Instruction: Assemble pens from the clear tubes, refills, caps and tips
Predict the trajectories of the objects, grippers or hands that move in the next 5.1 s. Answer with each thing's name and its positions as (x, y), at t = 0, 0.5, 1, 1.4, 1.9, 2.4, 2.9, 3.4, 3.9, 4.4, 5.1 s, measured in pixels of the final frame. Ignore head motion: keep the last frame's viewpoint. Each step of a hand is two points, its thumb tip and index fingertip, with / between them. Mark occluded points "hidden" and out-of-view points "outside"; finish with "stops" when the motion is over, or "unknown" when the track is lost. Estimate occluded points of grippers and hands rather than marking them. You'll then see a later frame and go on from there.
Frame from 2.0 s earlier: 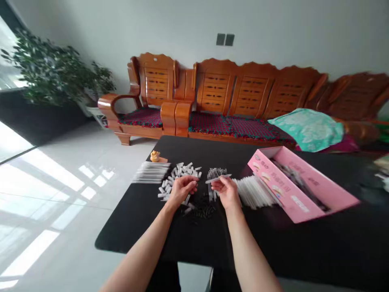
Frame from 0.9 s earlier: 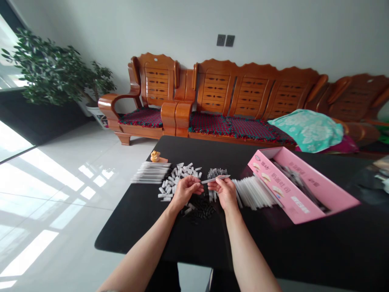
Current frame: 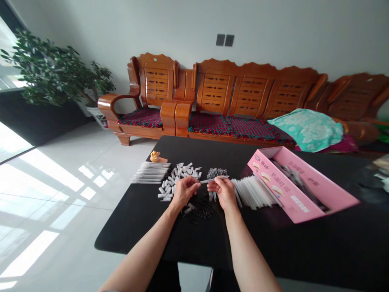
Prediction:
frosted white pen cap: hidden hidden hidden hidden hidden hidden hidden hidden (187, 178) (194, 181) (199, 184)
small pen tip: (201, 182) (200, 182) (200, 182) (200, 182) (200, 182) (208, 196) (224, 195) (206, 181) (204, 185) (202, 180) hidden
left hand: (201, 183)/(198, 185) (201, 184)/(199, 183) (201, 184)/(199, 180) (200, 184)/(199, 183) (199, 182)/(198, 182) (188, 187)/(190, 187) (183, 181)/(185, 181) (187, 185)/(188, 183) (189, 177)/(190, 175) (194, 180)/(191, 180) (199, 184)/(200, 183)

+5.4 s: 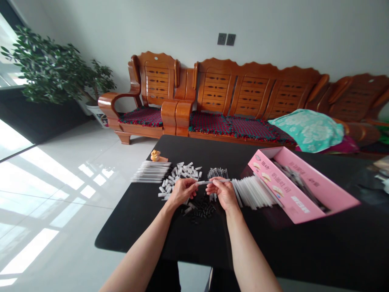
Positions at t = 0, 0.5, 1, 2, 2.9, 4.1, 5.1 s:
clear pen tube: (214, 182) (213, 182) (212, 183) (148, 169) (150, 168) hidden hidden
clear pen tube: hidden hidden hidden hidden (233, 185) (232, 178) (239, 179)
left hand: (199, 184)/(199, 190) (200, 185)/(198, 191) (204, 187)/(205, 190) (141, 164)/(141, 164) (175, 171)/(177, 169) (186, 180)/(188, 180) (222, 187)/(225, 183)
right hand: (214, 180)/(211, 180) (215, 179)/(212, 181) (217, 179)/(214, 181) (219, 178)/(214, 175) (234, 179)/(233, 179) (232, 175)/(233, 176) (238, 177)/(242, 175)

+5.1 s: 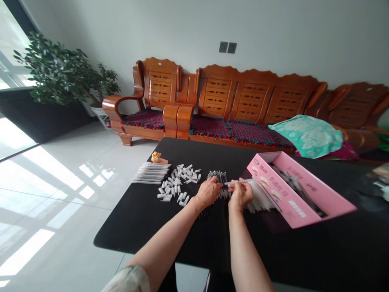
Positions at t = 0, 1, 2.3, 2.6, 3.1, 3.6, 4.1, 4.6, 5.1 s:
clear pen tube: (238, 182) (237, 181) (234, 181) (232, 181) (230, 180) (230, 178) (225, 179) (230, 180) (229, 180)
left hand: (221, 190)/(224, 186) (208, 184)/(207, 181) (202, 187)/(202, 184) (199, 184)/(200, 184) (194, 184)/(194, 185) (198, 189)/(198, 190) (201, 189)/(200, 190) (194, 179)/(195, 177) (189, 183)/(191, 183)
right hand: (236, 181)/(240, 179) (234, 180)/(238, 178) (231, 180)/(235, 178) (230, 179)/(232, 178) (230, 178)/(230, 178) (231, 177)/(230, 177) (225, 178)/(225, 178) (232, 179)/(231, 178) (231, 179)/(230, 178)

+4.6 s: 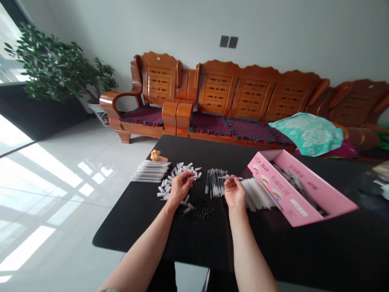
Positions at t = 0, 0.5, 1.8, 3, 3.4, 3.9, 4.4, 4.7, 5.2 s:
clear pen tube: (230, 178) (230, 178) (218, 180) stops
left hand: (194, 177)/(195, 176) (189, 181)/(191, 181) (202, 182)/(201, 183) (203, 181)/(201, 181) (201, 180)/(199, 187) (201, 180)/(199, 188) (201, 180)/(200, 188) (202, 181)/(201, 182) (200, 180)/(200, 185)
right hand: (232, 177)/(232, 176) (231, 177)/(230, 177) (217, 179)/(218, 178) stops

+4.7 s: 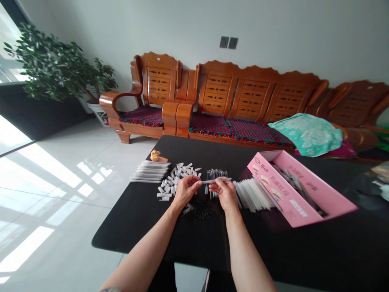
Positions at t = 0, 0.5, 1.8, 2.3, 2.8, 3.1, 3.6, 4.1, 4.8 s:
frosted white pen cap: hidden hidden hidden hidden hidden (184, 192) (189, 183) (194, 182) (202, 185)
small pen tip: (202, 182) (202, 182) (202, 185) (214, 191) (211, 190) (210, 189) (208, 187) (204, 182) hidden
left hand: (202, 182)/(201, 183) (200, 180)/(200, 185) (204, 185)/(201, 189) (187, 175)/(187, 175) (184, 195)/(189, 190) (186, 193)/(188, 190) (194, 186)/(195, 180) (195, 181)/(194, 181) (200, 185)/(202, 184)
right hand: (217, 179)/(218, 179) (217, 179)/(218, 179) (216, 179)/(217, 180) (220, 179)/(225, 169) (219, 182)/(217, 177) (219, 180)/(218, 176) (220, 179)/(216, 176) (219, 180)/(217, 180) (216, 181)/(214, 181)

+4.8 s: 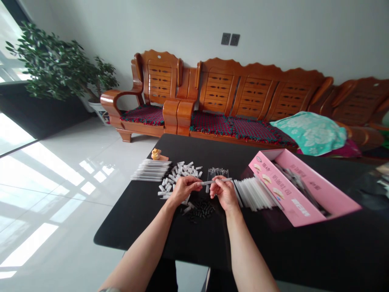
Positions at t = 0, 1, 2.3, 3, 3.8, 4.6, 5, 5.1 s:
clear pen tube: (217, 181) (216, 183) (146, 163) (147, 179) (145, 184) stops
left hand: (201, 183)/(203, 183) (207, 186)/(210, 187) (148, 163)/(148, 159) (157, 178)/(158, 178) (145, 185)/(148, 183) (175, 183)/(178, 178) (190, 175)/(191, 177) (188, 176)/(190, 177)
right hand: (217, 180)/(215, 180) (219, 178)/(216, 180) (223, 176)/(220, 173) (229, 176)/(226, 176) (229, 176)/(226, 176) (240, 178)/(238, 177) (238, 187)/(236, 188) (235, 190)/(234, 192)

